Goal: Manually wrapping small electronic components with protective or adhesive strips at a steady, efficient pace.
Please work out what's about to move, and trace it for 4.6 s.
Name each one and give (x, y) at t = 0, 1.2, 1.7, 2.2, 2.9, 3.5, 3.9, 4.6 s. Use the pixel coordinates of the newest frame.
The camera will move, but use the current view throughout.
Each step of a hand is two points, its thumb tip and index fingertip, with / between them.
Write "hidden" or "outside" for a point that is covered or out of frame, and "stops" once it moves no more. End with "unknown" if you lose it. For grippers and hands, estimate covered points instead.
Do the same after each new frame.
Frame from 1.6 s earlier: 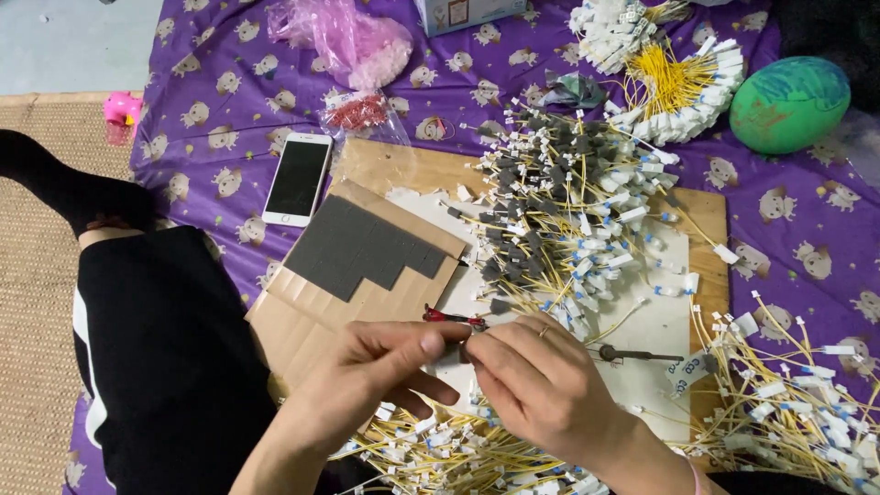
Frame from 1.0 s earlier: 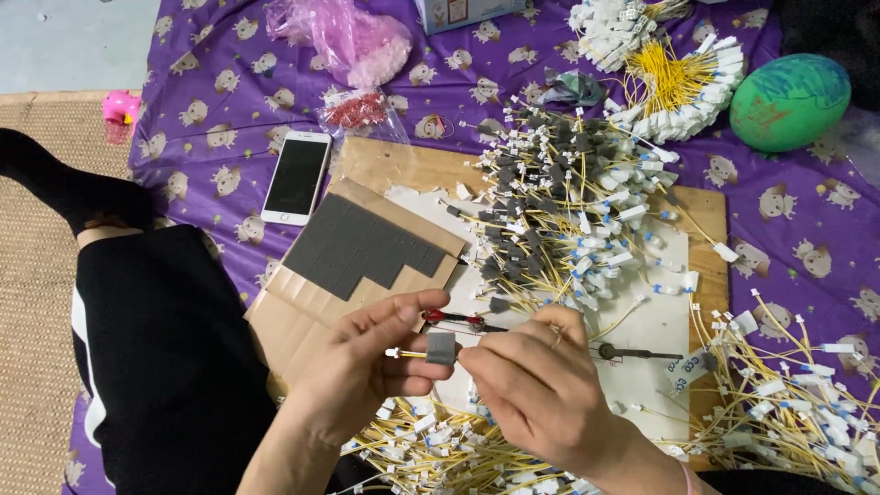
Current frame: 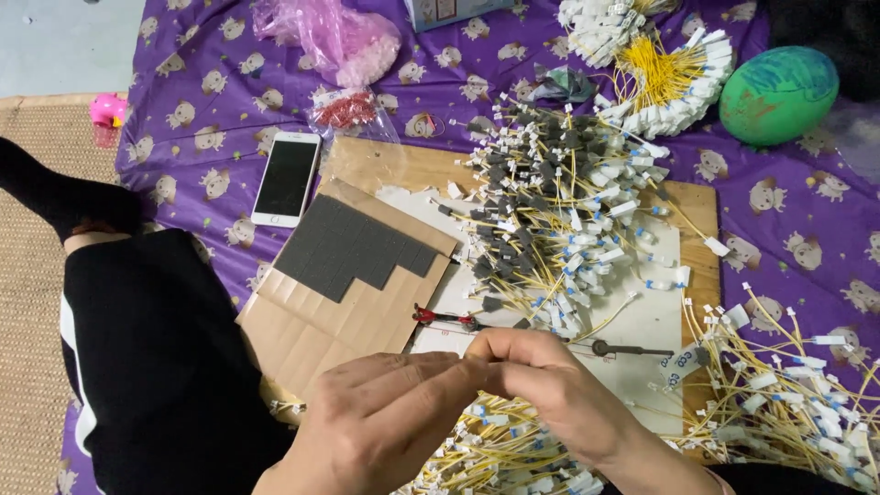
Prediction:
gray foam strip: hidden hidden hidden (340, 287) (333, 287) (329, 279) (371, 306) (473, 372)
left hand: (467, 396)/(477, 371) (487, 410)/(484, 407) (410, 308)/(415, 309) (347, 306)/(343, 271) (335, 311)/(335, 274) (316, 282)/(336, 266) (337, 318)/(353, 324) (459, 348)/(489, 377)
right hand: (485, 370)/(471, 394) (479, 387)/(445, 359) (471, 338)/(444, 315) (464, 334)/(451, 320) stops

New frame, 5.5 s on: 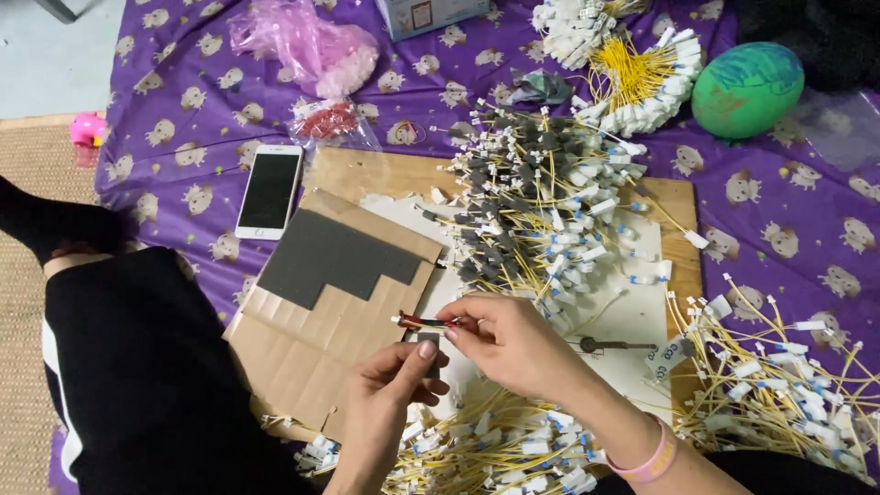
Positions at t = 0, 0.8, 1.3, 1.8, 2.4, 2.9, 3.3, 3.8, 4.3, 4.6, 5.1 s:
yellow wire with white connectors: (424, 325) (424, 328) (425, 328) (405, 339) (396, 344) (409, 361) (460, 380) (451, 376) hidden hidden hidden
gray foam strip: (428, 348) (429, 339) (434, 335) (420, 317) (419, 334) (427, 357) (441, 383) (426, 376) hidden hidden hidden
left hand: (426, 350)/(440, 361) (428, 341)/(441, 359) (433, 333)/(442, 349) (354, 307)/(416, 317) (417, 358)/(419, 302) (414, 375)/(424, 309) (439, 415)/(451, 351) (435, 389)/(434, 333) (494, 369)/(496, 357) (494, 379)/(485, 382) (440, 392)/(447, 390)
right hand: (455, 339)/(439, 327) (456, 339)/(441, 330) (457, 345)/(440, 334) (450, 351)/(441, 350) (449, 363)/(439, 355) (452, 365)/(449, 370) (469, 376)/(463, 396) (456, 387)/(458, 389) (552, 249)/(547, 195) (575, 240)/(558, 211) (482, 383)/(441, 345)

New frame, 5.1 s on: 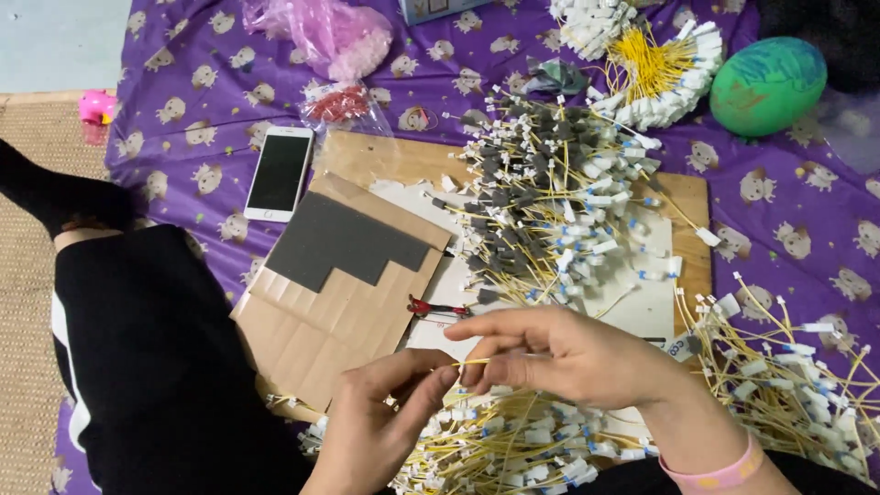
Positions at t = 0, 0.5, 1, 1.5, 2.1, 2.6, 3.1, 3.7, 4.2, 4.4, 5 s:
yellow wire with white connectors: (470, 363) (418, 322) (430, 313) (432, 316) (433, 317) (432, 315) (434, 313) (433, 316) (433, 317) (432, 317) (413, 337)
gray foam strip: hidden hidden hidden (376, 271) (360, 269) (344, 268) (373, 355) (439, 325) (441, 323) (444, 326) (415, 329)
left hand: (450, 380)/(456, 379) (401, 328)/(407, 311) (372, 280)/(376, 271) (369, 282)/(372, 255) (364, 270)/(367, 263) (354, 287)/(363, 272) (341, 314)/(385, 337) (439, 336)/(455, 360) (439, 326)/(454, 354) (442, 317)/(457, 350) (374, 296)/(441, 320)
right hand: (494, 372)/(452, 332) (450, 340)/(428, 328) (463, 326)/(451, 303) (462, 327)/(450, 314) (464, 327)/(450, 312) (468, 325)/(451, 310) (467, 326)/(451, 311) (465, 329)/(454, 316) (465, 330)/(452, 316) (467, 333)/(452, 322) (464, 340)/(454, 327)

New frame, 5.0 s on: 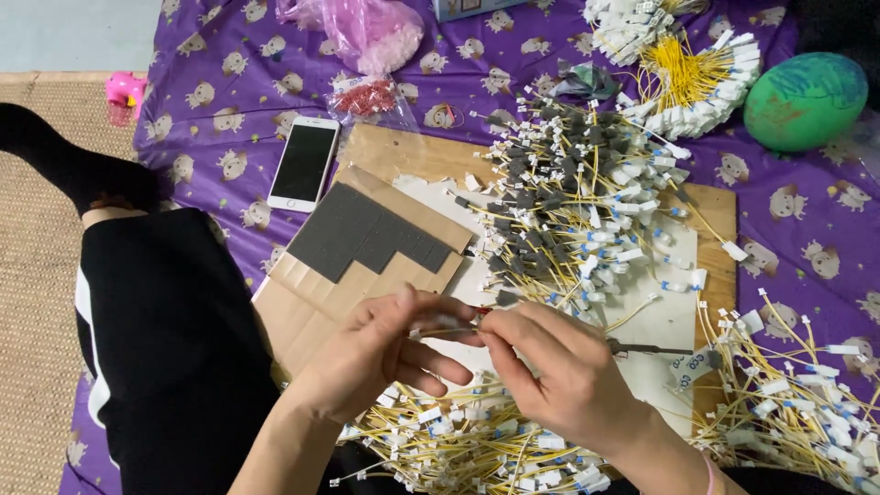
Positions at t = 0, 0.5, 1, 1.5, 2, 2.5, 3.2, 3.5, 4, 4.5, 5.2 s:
yellow wire with white connectors: (440, 331) (433, 332) (428, 354) (483, 361) hidden hidden hidden hidden hidden hidden hidden
gray foam strip: (443, 323) (458, 328) (452, 342) (467, 365) hidden hidden hidden hidden hidden hidden hidden
gray foam strip: hidden hidden hidden hidden hidden hidden hidden (373, 254) hidden hidden (461, 319)
left hand: (404, 288)/(465, 317) (440, 340)/(461, 290) (411, 294)/(463, 307) (465, 397)/(478, 331) (496, 397)/(506, 383) (435, 406)/(428, 409) (390, 292)/(396, 292) (378, 270)/(378, 241) (363, 245)/(369, 239) (366, 298)/(387, 313) (457, 329)/(470, 338)
right hand: (491, 337)/(483, 324) (486, 353)/(486, 342) (480, 353)/(479, 345) (495, 367)/(489, 373) (508, 331)/(499, 352) (464, 369)/(439, 344) (486, 329)/(456, 296) (485, 327)/(457, 283) (485, 325)/(462, 278) (491, 325)/(463, 280) (493, 328)/(472, 304)

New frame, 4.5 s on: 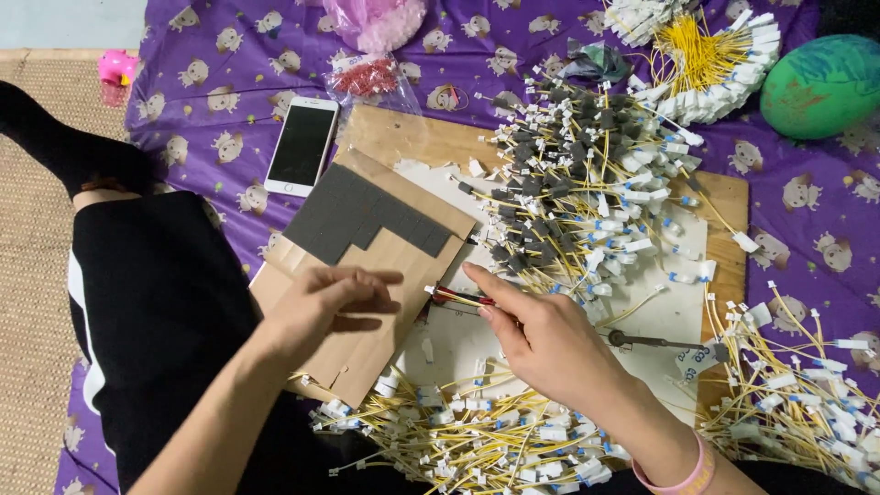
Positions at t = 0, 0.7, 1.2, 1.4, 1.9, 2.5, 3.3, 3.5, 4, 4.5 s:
yellow wire with white connectors: (455, 298) (456, 300) (456, 299) (456, 299) (457, 298) (440, 319) (492, 331) (457, 349) hidden hidden
gray foam strip: hidden (464, 309) (466, 307) (466, 307) (470, 307) (465, 334) (475, 324) (484, 347) hidden hidden
left hand: (367, 287)/(388, 302) (460, 319)/(473, 328) (461, 315)/(475, 322) (459, 317)/(474, 322) (470, 319)/(467, 348) (460, 336)/(479, 307) (459, 333)/(480, 289) (481, 380)/(485, 313) (516, 386)/(525, 373) (446, 378)/(437, 378)
right hand: (494, 315)/(466, 269) (497, 319)/(475, 293) (498, 318)/(477, 293) (497, 319)/(475, 293) (496, 315)/(489, 307) (500, 327)/(489, 319) (503, 339)/(496, 339) (513, 346)/(511, 367) (518, 351)/(493, 368) (517, 313)/(492, 305)

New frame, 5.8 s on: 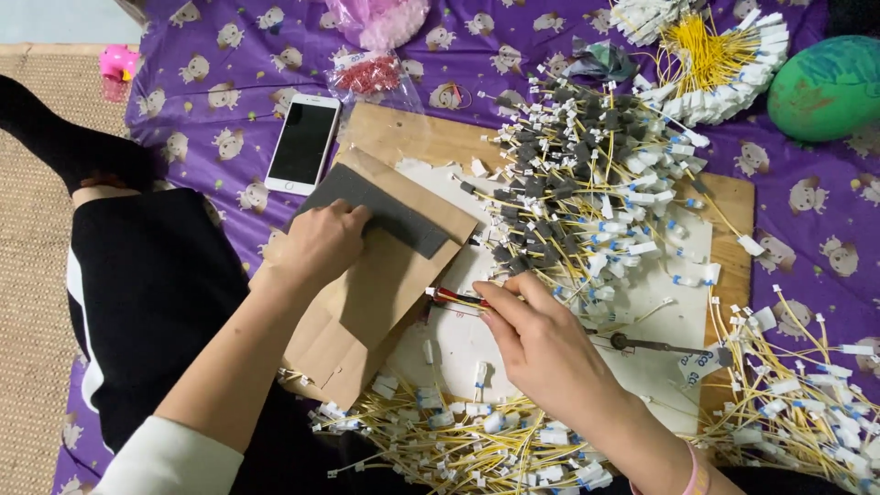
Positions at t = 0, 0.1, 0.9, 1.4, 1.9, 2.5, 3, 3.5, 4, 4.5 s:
yellow wire with white connectors: (457, 300) (456, 300) (451, 302) (455, 300) (454, 300) (451, 298) (470, 325) (423, 338) (434, 362) hidden
gray foam strip: hidden hidden (408, 345) (456, 317) (464, 310) (464, 312) (457, 334) (450, 330) (466, 356) hidden
left hand: (350, 233)/(353, 223) (348, 226)/(355, 224) (391, 353)/(407, 332) (450, 327)/(460, 328) (457, 318)/(467, 317) (475, 345)/(484, 384) (443, 312)/(475, 320) (424, 334)/(453, 287) (464, 393)/(477, 315) (478, 390)/(501, 340)
right hand: (488, 317)/(477, 289) (490, 315)/(478, 290) (510, 323)/(480, 295) (493, 317)/(482, 291) (496, 317)/(484, 293) (495, 315)/(485, 302) (498, 342)/(488, 328) (483, 358)/(479, 344) (497, 363)/(494, 383) (513, 370)/(489, 386)

